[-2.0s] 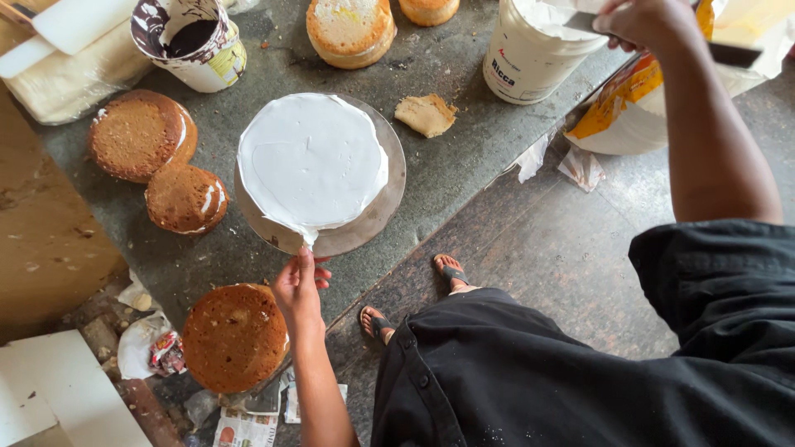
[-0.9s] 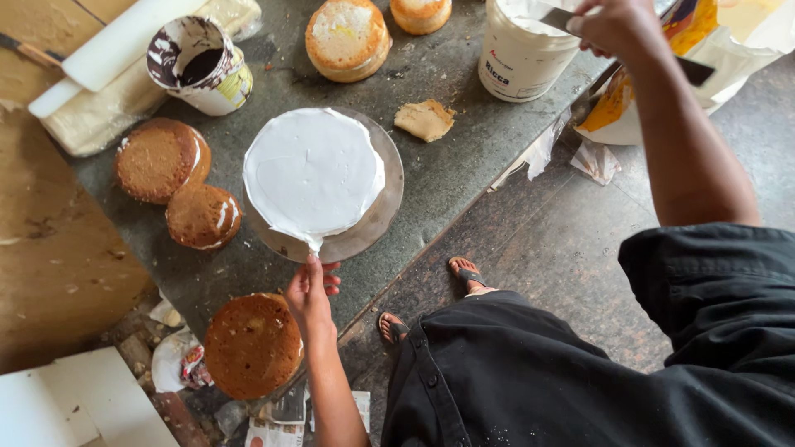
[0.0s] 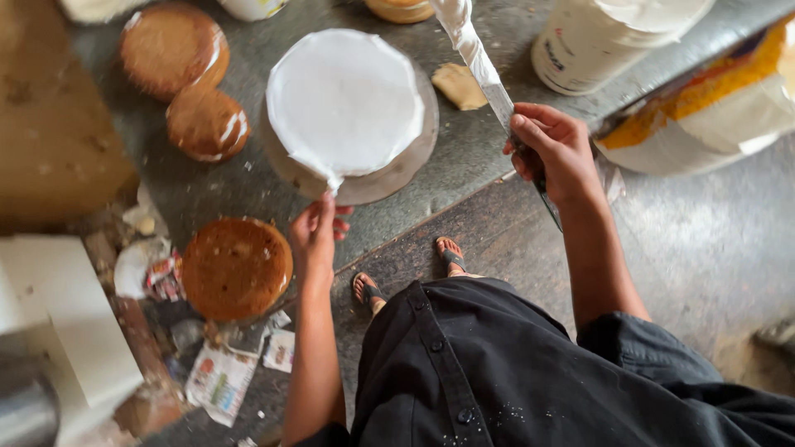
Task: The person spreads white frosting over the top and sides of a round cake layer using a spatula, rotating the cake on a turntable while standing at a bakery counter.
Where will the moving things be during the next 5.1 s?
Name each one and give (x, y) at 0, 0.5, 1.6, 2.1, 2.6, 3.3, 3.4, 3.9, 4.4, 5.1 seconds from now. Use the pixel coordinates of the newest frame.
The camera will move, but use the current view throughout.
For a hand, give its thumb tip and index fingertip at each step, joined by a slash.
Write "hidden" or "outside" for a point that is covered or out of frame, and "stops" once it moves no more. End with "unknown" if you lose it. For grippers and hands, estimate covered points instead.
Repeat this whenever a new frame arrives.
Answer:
metal spatula with green handle: (504, 109) (482, 115) (527, 132) (520, 132) (509, 133) (514, 137) (517, 138) (522, 139) (522, 142) (532, 133)
left hand: (326, 197)/(340, 203) (335, 196)/(347, 206) (349, 207)/(265, 196) (378, 214)/(291, 190) (374, 207)/(277, 182) (375, 199)/(277, 184) (375, 198)/(288, 185) (374, 193)/(307, 176) (374, 191)/(304, 175) (377, 197)/(314, 180)
right hand: (520, 118)/(509, 112) (498, 123)/(486, 116) (539, 136)/(528, 126) (534, 135)/(523, 125) (525, 143)/(514, 134) (530, 148)/(519, 139) (532, 148)/(521, 139) (536, 153)/(529, 141) (534, 156)/(529, 146) (542, 147)/(537, 135)

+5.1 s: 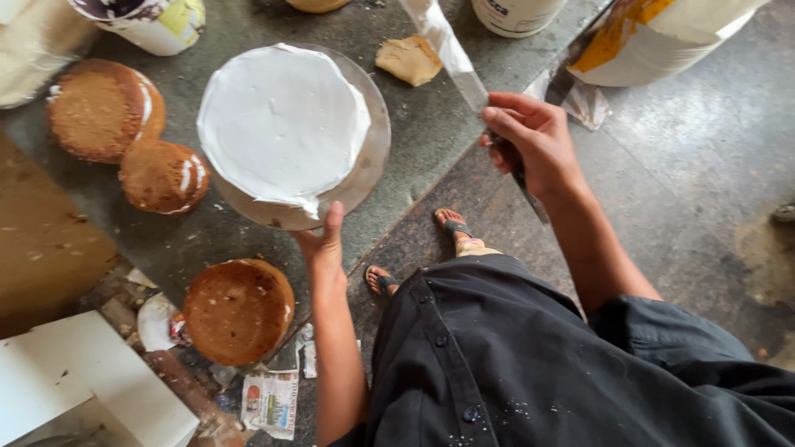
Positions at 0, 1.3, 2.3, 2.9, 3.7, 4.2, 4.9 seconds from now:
metal spatula with green handle: (477, 99) (456, 114) (456, 117) (451, 115) (442, 91) (310, 101) (286, 178)
round white-frosted cake: (282, 124) (282, 124) (282, 124) (273, 119) (272, 127) (239, 154) (244, 153)
round metal cake turntable: (299, 138) (299, 138) (299, 138) (289, 135) (289, 141) (261, 161) (267, 160)
left hand: (341, 210)/(277, 207) (337, 206)/(289, 195) (331, 204)/(326, 195) (333, 198)/(330, 193) (275, 214)/(284, 213) (250, 214)/(274, 219) (279, 215)/(297, 211)
right hand: (491, 113)/(485, 99) (472, 129)/(466, 114) (473, 131)/(467, 116) (466, 129)/(459, 116) (459, 107)/(451, 90) (356, 88)/(323, 82) (325, 135)/(301, 133)

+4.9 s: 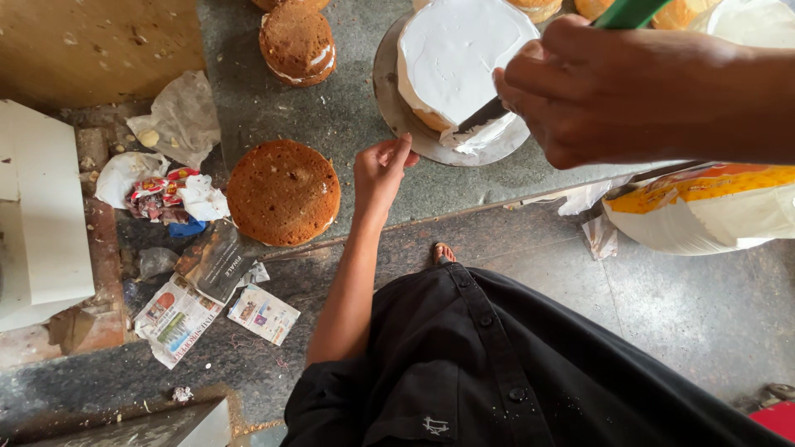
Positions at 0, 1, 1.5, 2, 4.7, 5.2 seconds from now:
metal spatula with green handle: (515, 96) (478, 92) (462, 81) (468, 88) hidden outside
round white-frosted cake: (466, 62) (453, 63) (440, 58) (443, 58) (464, 70) (464, 70)
left hand: (408, 138)/(414, 148) (401, 127)/(405, 138) (396, 122)/(402, 139) (431, 156)/(438, 162) (430, 155)/(428, 166) (427, 162)/(427, 175)
right hand: (580, 83)/(577, 66) (554, 52)/(575, 21) (566, 55)/(600, 42) (581, 61)/(613, 45) unknown

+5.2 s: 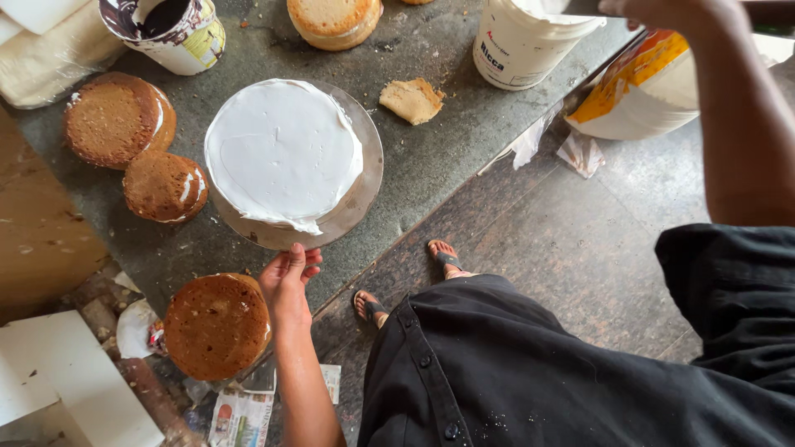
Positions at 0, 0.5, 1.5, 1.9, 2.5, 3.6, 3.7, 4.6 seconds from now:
metal spatula with green handle: (646, 7) outside (249, 258) (219, 259) (245, 241) (228, 224) (244, 235) (239, 238)
left hand: (297, 244)/(308, 251) (290, 245)/(299, 249) (268, 242)/(283, 241) (276, 244)/(290, 242) (283, 242)/(297, 242) (344, 227)/(354, 224) (345, 228)/(354, 224) (332, 229)/(343, 229)
right hand: (605, 8)/(634, 19) (602, 2)/outside (297, 224)/(237, 226) (258, 195)/(261, 200) (286, 187)/(270, 183) (265, 162)/(250, 159) (264, 169)/(247, 166) (272, 167)/(262, 168)

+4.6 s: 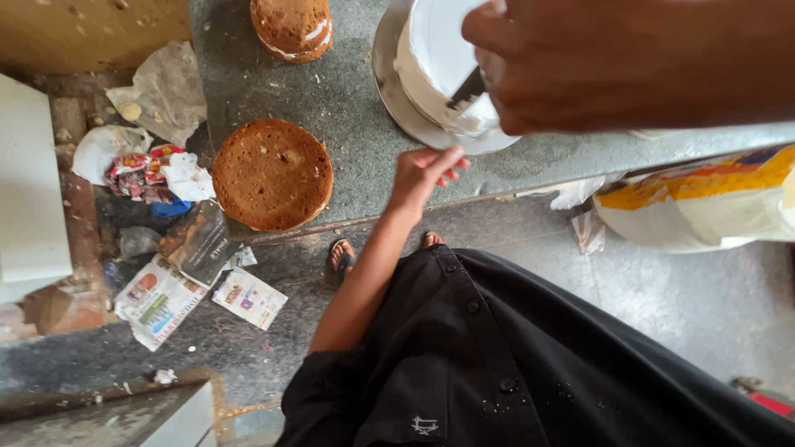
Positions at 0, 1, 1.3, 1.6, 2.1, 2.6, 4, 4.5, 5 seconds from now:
metal spatula with green handle: (475, 82) (524, 56) (504, 7) (501, 5) (540, 38) outside (542, 42) (530, 72) (527, 73)
round white-frosted cake: (452, 56) (464, 59) (472, 65) (476, 62) (468, 57) (457, 56) (459, 65) (462, 58) (466, 59)
round metal cake turntable: (453, 72) (468, 81) (475, 76) (472, 78) (469, 78) (455, 74) (460, 88) stops
left hand: (458, 153)/(462, 160) (414, 134)/(421, 146) (437, 149)/(441, 161) (428, 146)/(435, 157) (404, 131)/(407, 145) (393, 128)/(398, 137) (417, 140)/(419, 158) (400, 124)/(403, 141) (389, 117)/(399, 127)
right hand: (569, 31)/(599, 16) (646, 56)/(657, 40) (641, 63)/(651, 46) (656, 77)/(664, 59) (665, 91)/(672, 71) (619, 108)/(621, 88) (588, 127)/(604, 109) (618, 87)/(653, 71) (628, 70)/(666, 68)

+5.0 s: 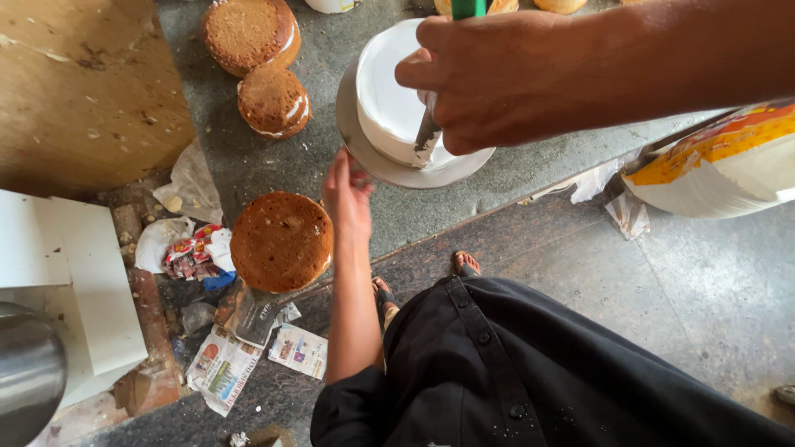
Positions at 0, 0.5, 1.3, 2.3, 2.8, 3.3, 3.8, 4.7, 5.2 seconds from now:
metal spatula with green handle: (437, 99) (443, 79) (453, 58) (759, 95) outside (764, 145) outside (714, 119) (699, 119)
left hand: (357, 158)/(371, 164) (357, 152)/(372, 159) (368, 156)/(375, 165) (336, 126)/(343, 121) (334, 118)/(338, 112) (332, 123)/(336, 113) (335, 125)/(336, 115) (331, 136)/(338, 127) (344, 142)/(357, 141)
right hand: (526, 72)/(551, 64) (531, 62)/(547, 66) (556, 70)/(558, 82) (751, 82)/(749, 65) outside (773, 143)/(763, 133) outside (693, 161)/(714, 129) (667, 140)/(706, 112)

